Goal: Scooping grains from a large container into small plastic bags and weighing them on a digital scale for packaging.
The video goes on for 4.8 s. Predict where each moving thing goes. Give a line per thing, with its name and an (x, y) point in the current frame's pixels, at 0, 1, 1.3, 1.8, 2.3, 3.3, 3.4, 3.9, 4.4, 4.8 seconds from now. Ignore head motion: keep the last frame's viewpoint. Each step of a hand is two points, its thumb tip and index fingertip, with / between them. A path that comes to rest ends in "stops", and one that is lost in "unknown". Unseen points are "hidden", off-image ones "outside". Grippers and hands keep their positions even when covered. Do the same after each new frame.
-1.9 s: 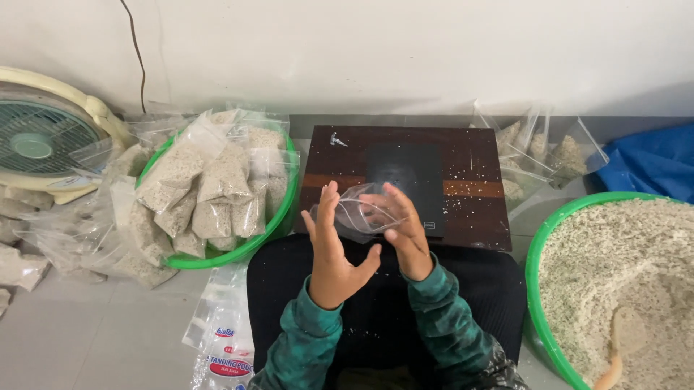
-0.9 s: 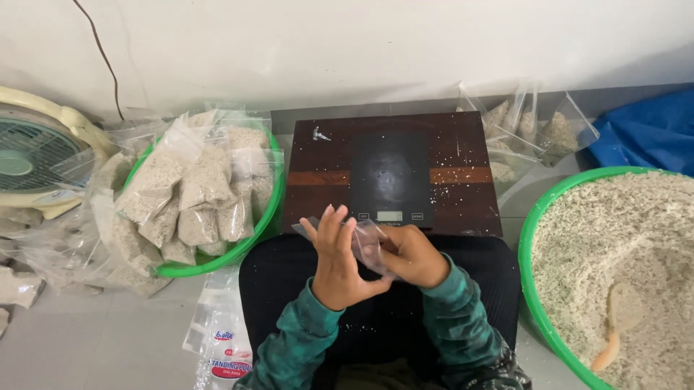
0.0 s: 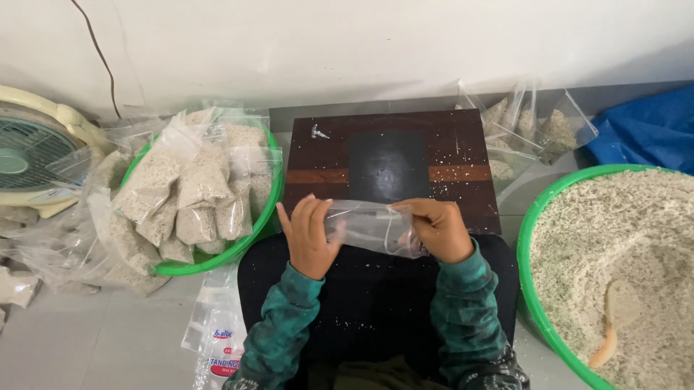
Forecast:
clear plastic zip pouch: (374, 227) (602, 234) (638, 232) (640, 240) (653, 244) (686, 269) (689, 268) (680, 252) (668, 245) (684, 256)
cream rice paddle spoon: (617, 317) (646, 305) (650, 303) outside (635, 281) outside outside outside (651, 284) outside
left hand: (344, 221)/(329, 199) (622, 290)/(581, 195) (659, 267)/(621, 201) (664, 276)/(621, 208) (673, 275)/(633, 211) (678, 297)/(679, 237) (679, 296)/(679, 238) (680, 281)/(656, 222) (678, 271)/(645, 213) (686, 282)/(671, 225)
right hand: (415, 220)/(394, 214) (688, 274)/(664, 271) (641, 324)/(652, 337) outside (652, 302)/(653, 299) outside outside outside (669, 299)/(671, 297) outside

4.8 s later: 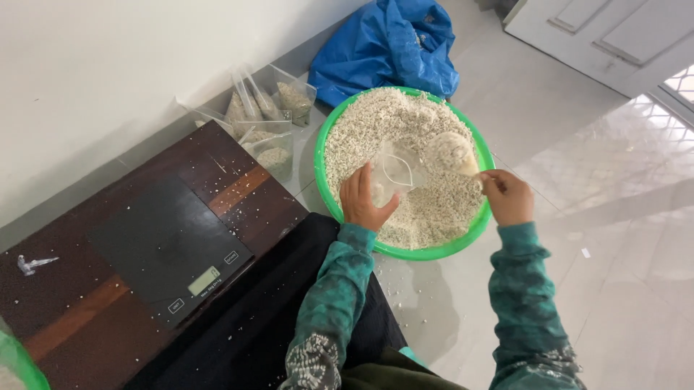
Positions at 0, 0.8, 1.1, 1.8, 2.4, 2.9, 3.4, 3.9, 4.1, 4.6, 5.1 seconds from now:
cream rice paddle spoon: (459, 161) (437, 162) (460, 164) (407, 188) (446, 154) (446, 157) (405, 193) (447, 157) (445, 155) (446, 154) (440, 158)
right hand: (484, 181)/(484, 179) (455, 183)/(459, 180) (476, 186)/(480, 187) (424, 189)/(423, 191) (469, 176)/(471, 173) (465, 180)/(469, 179) (413, 199)/(417, 197) (463, 180)/(463, 178) (465, 185)/(467, 180) (465, 184)/(467, 180) (450, 174)/(455, 174)

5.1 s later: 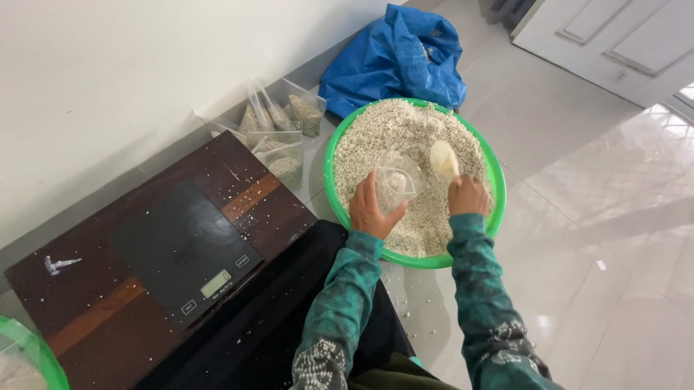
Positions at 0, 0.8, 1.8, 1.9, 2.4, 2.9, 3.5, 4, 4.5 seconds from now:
clear plastic zip pouch: (396, 185) (395, 183) (402, 181) (401, 182) (394, 197) (391, 197) (422, 182) (419, 188) (425, 189)
cream rice paddle spoon: (447, 166) (427, 177) (436, 170) (439, 168) (421, 201) stops
left hand: (407, 202)/(374, 168) (408, 200)/(374, 166) (407, 205)/(381, 171) (407, 204)/(381, 170) (407, 210)/(376, 175) (398, 208)/(375, 175) (411, 221)/(386, 178) (404, 216)/(397, 186) (410, 223)/(395, 191)
right hand: (457, 182)/(462, 182) (441, 187)/(443, 192) (456, 196)/(458, 186) (460, 194)/(461, 185) (396, 236)/(409, 197) (389, 237)/(382, 203) (404, 210)/(411, 184) (401, 211)/(408, 179) (405, 203)/(423, 187)

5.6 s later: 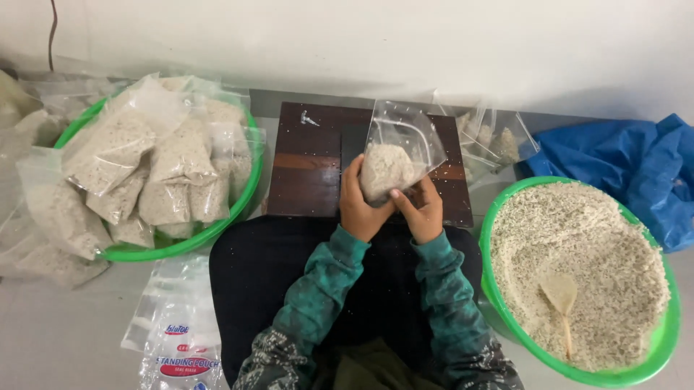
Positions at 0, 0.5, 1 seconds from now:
clear plastic zip pouch: (397, 155) (382, 147) (386, 146)
left hand: (401, 194)/(362, 155) (392, 189)/(363, 153) (376, 188)/(357, 152)
right hand: (388, 193)/(403, 168) (401, 172)/(404, 150) (398, 168)/(393, 151)

